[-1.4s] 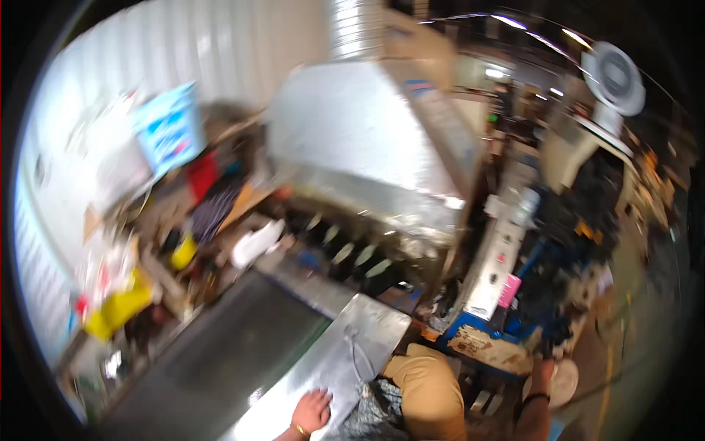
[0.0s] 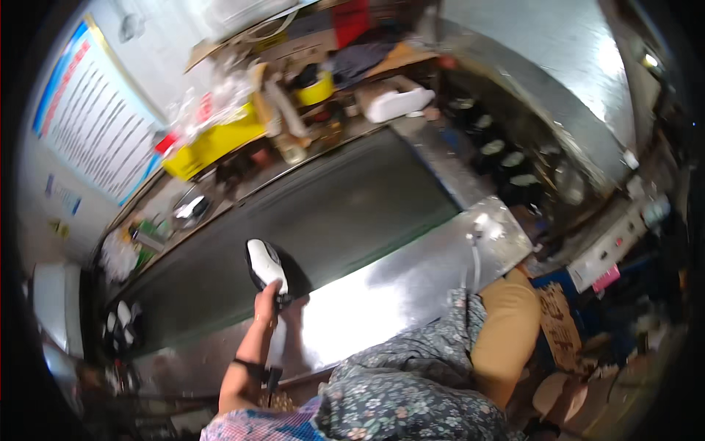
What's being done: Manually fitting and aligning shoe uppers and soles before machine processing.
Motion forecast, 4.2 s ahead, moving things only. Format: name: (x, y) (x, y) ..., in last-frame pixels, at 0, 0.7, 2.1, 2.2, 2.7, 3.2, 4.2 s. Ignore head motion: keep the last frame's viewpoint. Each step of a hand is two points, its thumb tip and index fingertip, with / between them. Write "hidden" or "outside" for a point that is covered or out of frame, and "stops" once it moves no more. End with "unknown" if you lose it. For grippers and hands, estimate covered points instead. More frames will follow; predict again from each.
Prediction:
black shoe with white insole: (267, 268) (518, 377) (517, 381) (517, 380) (514, 373) (516, 362) (515, 367)
left hand: (273, 282)/(279, 289) (531, 384)/(566, 333) (543, 364)/(561, 336) (541, 365)/(559, 337) (547, 335)/(556, 328) (512, 341)/(520, 331) (554, 332)/(560, 325)
right hand: (577, 367)/(581, 365) (550, 360)/(566, 339) (546, 366)/(523, 356) (543, 367)/(527, 359) (525, 377)/(533, 358) (521, 371)/(540, 355) (549, 343)/(559, 323)

